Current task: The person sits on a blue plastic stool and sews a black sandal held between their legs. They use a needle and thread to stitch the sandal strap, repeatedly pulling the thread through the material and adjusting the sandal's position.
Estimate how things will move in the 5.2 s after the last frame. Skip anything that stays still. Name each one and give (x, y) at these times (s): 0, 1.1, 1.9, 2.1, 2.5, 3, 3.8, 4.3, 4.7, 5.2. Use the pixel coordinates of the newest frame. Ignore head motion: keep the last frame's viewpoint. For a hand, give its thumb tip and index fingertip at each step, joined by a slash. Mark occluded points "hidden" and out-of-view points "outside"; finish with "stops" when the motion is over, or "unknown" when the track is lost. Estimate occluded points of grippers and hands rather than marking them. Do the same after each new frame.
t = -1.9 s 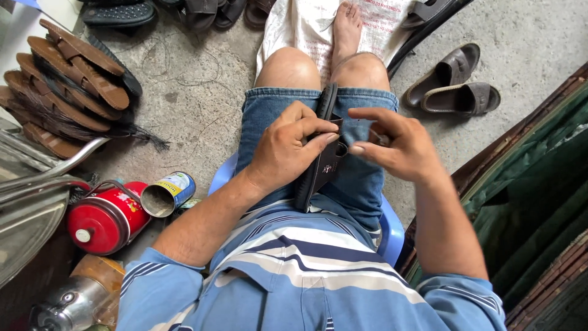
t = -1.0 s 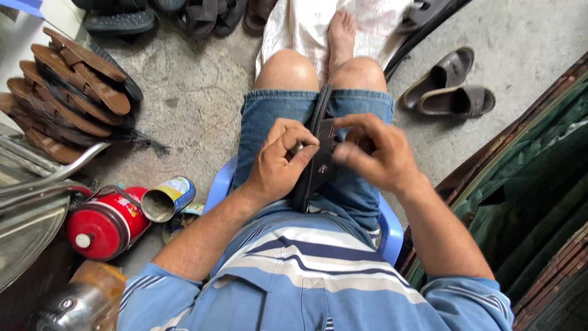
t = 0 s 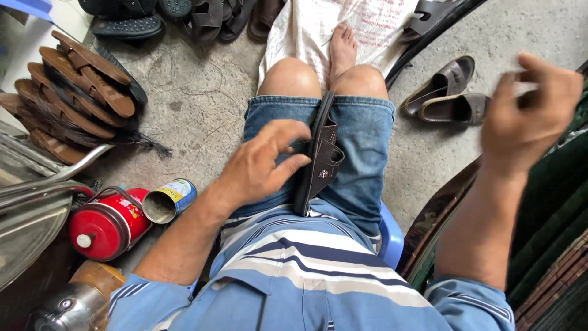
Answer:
stitching awl needle: (526, 97) (377, 138) hidden hidden hidden (322, 133) (351, 143) (369, 150) (334, 150) (517, 90)
left hand: (302, 157)/(307, 140) (261, 119)/(275, 124) (319, 156)/(315, 135) (317, 156)/(314, 137) (320, 159)/(321, 141) (284, 151)/(287, 145) (306, 141)/(333, 124) (334, 137)/(336, 130) (317, 154)/(319, 148) (305, 147)/(311, 141)
right hand: (493, 79)/(495, 69) (354, 134)/(352, 110) (353, 141)/(327, 132) (355, 140)/(327, 129) (345, 139)/(329, 134) (339, 143)/(333, 135) (367, 149)/(342, 131) (371, 151)/(360, 112) (333, 138)/(329, 130) (493, 76)/(492, 73)

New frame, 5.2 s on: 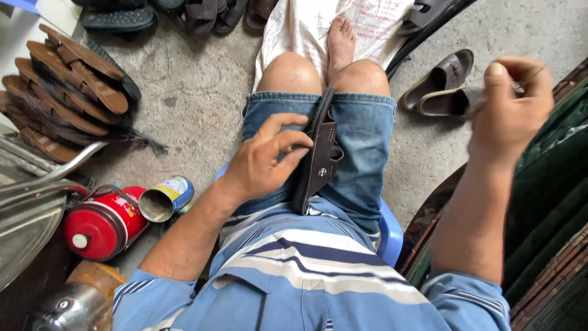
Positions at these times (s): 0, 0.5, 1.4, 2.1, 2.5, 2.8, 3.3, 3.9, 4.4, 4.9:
stitching awl needle: (517, 89) (362, 126) (344, 128) (332, 129) (326, 129) (321, 129) (324, 129) hidden hidden hidden
left hand: (304, 149)/(311, 142) (288, 178)/(301, 185) (248, 103)/(249, 95) (315, 148)/(312, 134) (319, 153)/(319, 138) (320, 157)/(324, 140) (310, 146)/(318, 138) (306, 137)/(333, 121) (340, 137)/(339, 117) (341, 129)/(342, 114)
right hand: (493, 74)/(492, 71) (344, 120)/(341, 114) (361, 139)/(349, 124) (351, 140)/(326, 126) (346, 141)/(327, 130) (341, 139)/(332, 133) (343, 142)/(331, 129) (379, 153)/(354, 127) (384, 137)/(358, 114) (383, 134)/(357, 109)

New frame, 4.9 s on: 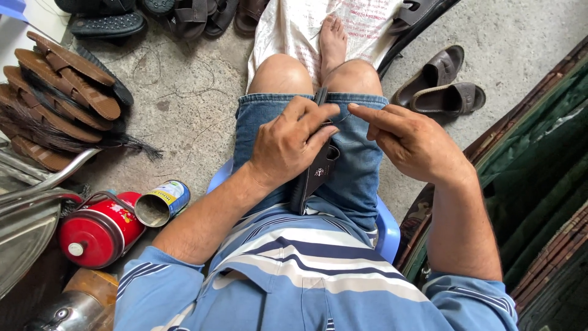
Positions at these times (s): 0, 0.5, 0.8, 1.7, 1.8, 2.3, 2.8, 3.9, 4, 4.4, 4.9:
stitching awl needle: hidden (369, 119) (363, 119) (369, 120) (364, 120) (361, 125) (377, 115) (328, 143) (324, 146) (512, 91) (350, 136)
thin dark thread: (343, 119) (332, 116) (329, 119) (330, 122) (329, 119) (326, 116) (329, 120) hidden hidden hidden (303, 128)
left hand: (335, 127)/(335, 112) (325, 120)/(323, 115) (328, 126)/(328, 118) (322, 125)/(323, 116) (324, 126)/(324, 117) (321, 119)/(322, 110) (322, 119)/(324, 112) (311, 147)/(312, 143) (309, 148)/(311, 144) (294, 143)/(299, 125) (284, 137)/(291, 140)
right hand: (377, 131)/(350, 107) (335, 122)/(335, 101) (330, 116)/(330, 110) (340, 114)/(339, 108) (333, 116)/(332, 106) (332, 118)/(334, 116) (351, 105)/(348, 98) (326, 139)/(327, 131) (325, 141)/(328, 134) (491, 73)/(489, 70) (334, 134)/(335, 120)

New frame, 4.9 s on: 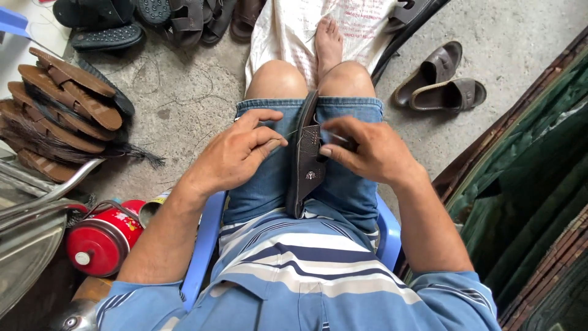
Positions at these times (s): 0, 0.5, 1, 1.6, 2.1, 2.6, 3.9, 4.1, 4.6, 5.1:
black sandal: (308, 156) (309, 152) (311, 153) (318, 121) (316, 123) (311, 126) (304, 128) (309, 132) (303, 130) (312, 131)
stitching awl needle: (342, 140) (345, 129) (340, 131) (339, 135) (367, 161) hidden (298, 131) (299, 132) hidden hidden
thin dark thread: (294, 133) hidden hidden hidden hidden hidden (288, 138) (285, 146) (307, 138) (331, 129)
left hand: (275, 143)/(283, 146) (299, 163)/(297, 119) (311, 156)/(302, 109) (312, 143)/(308, 109) (229, 104)/(238, 106) (300, 140)/(294, 115) (284, 142)/(285, 135) (269, 159)/(270, 155) (292, 145)/(293, 121) (318, 144)/(321, 122)
right hand: (326, 138)/(327, 124) (325, 124)/(324, 122) (325, 125)/(325, 116) (327, 129)/(326, 123) (364, 174)/(366, 159) (335, 134)/(315, 126) (319, 141)/(306, 130) (319, 140)/(308, 130) (312, 141)/(300, 129) (365, 143)/(340, 123)

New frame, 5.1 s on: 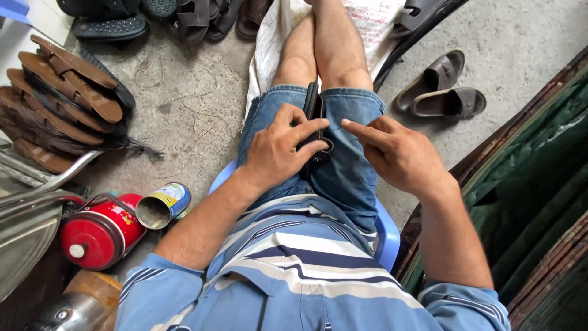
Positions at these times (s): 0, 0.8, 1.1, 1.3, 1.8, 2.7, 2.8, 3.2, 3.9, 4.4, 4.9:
black sandal: (317, 129) (314, 124) (314, 130) (312, 130) (312, 132) (302, 142) (301, 142) (303, 142) (303, 135) (304, 134) (305, 129)
stitching awl needle: hidden (338, 145) (342, 145) hidden hidden (310, 133) (308, 132) (313, 140) hidden hidden hidden
left hand: (322, 142)/(327, 120) (313, 140)/(320, 134) (308, 138)/(312, 135) (306, 151)/(306, 147) (297, 151)/(298, 150) (242, 154)/(258, 141) (284, 176)/(278, 131) (274, 150)/(277, 149) (295, 156)/(286, 144) (294, 155)/(284, 139) (298, 155)/(296, 141)
right hand: (369, 143)/(346, 122) (319, 146)/(322, 138) (327, 146)/(328, 125) (318, 147)/(321, 145) (381, 160)/(385, 163) (305, 132)/(299, 126) (304, 133)/(301, 128) (306, 138)/(305, 133) (322, 148)/(301, 140) (324, 147)/(298, 136) (318, 146)/(299, 136)

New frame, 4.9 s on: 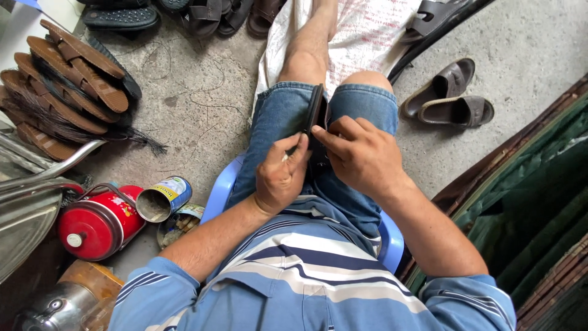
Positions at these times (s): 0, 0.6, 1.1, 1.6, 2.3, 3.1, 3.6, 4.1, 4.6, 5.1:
black sandal: (317, 124) (312, 130) (311, 136) (320, 128) (315, 127) (318, 136) (319, 136) (318, 134) (318, 132) (315, 124)
stitching awl needle: hidden (303, 133) (328, 137) (355, 141) (316, 149) (358, 134) (352, 127) hidden hidden hidden
left hand: (309, 150)/(309, 136) (278, 147)/(283, 146) (289, 145)/(317, 121) (321, 141)/(324, 135) (305, 153)/(310, 150) (275, 152)/(287, 161) (289, 141)/(303, 125) (296, 138)/(286, 120) (305, 147)/(300, 131) (306, 144)/(308, 132)
right hand: (331, 141)/(313, 130) (325, 147)/(312, 131) (333, 153)/(314, 132) (363, 151)/(348, 126) (322, 147)/(326, 143) (334, 128)/(332, 122) (336, 122)/(331, 114) (339, 141)/(318, 129) (339, 137)/(314, 126) (331, 138)/(313, 124)

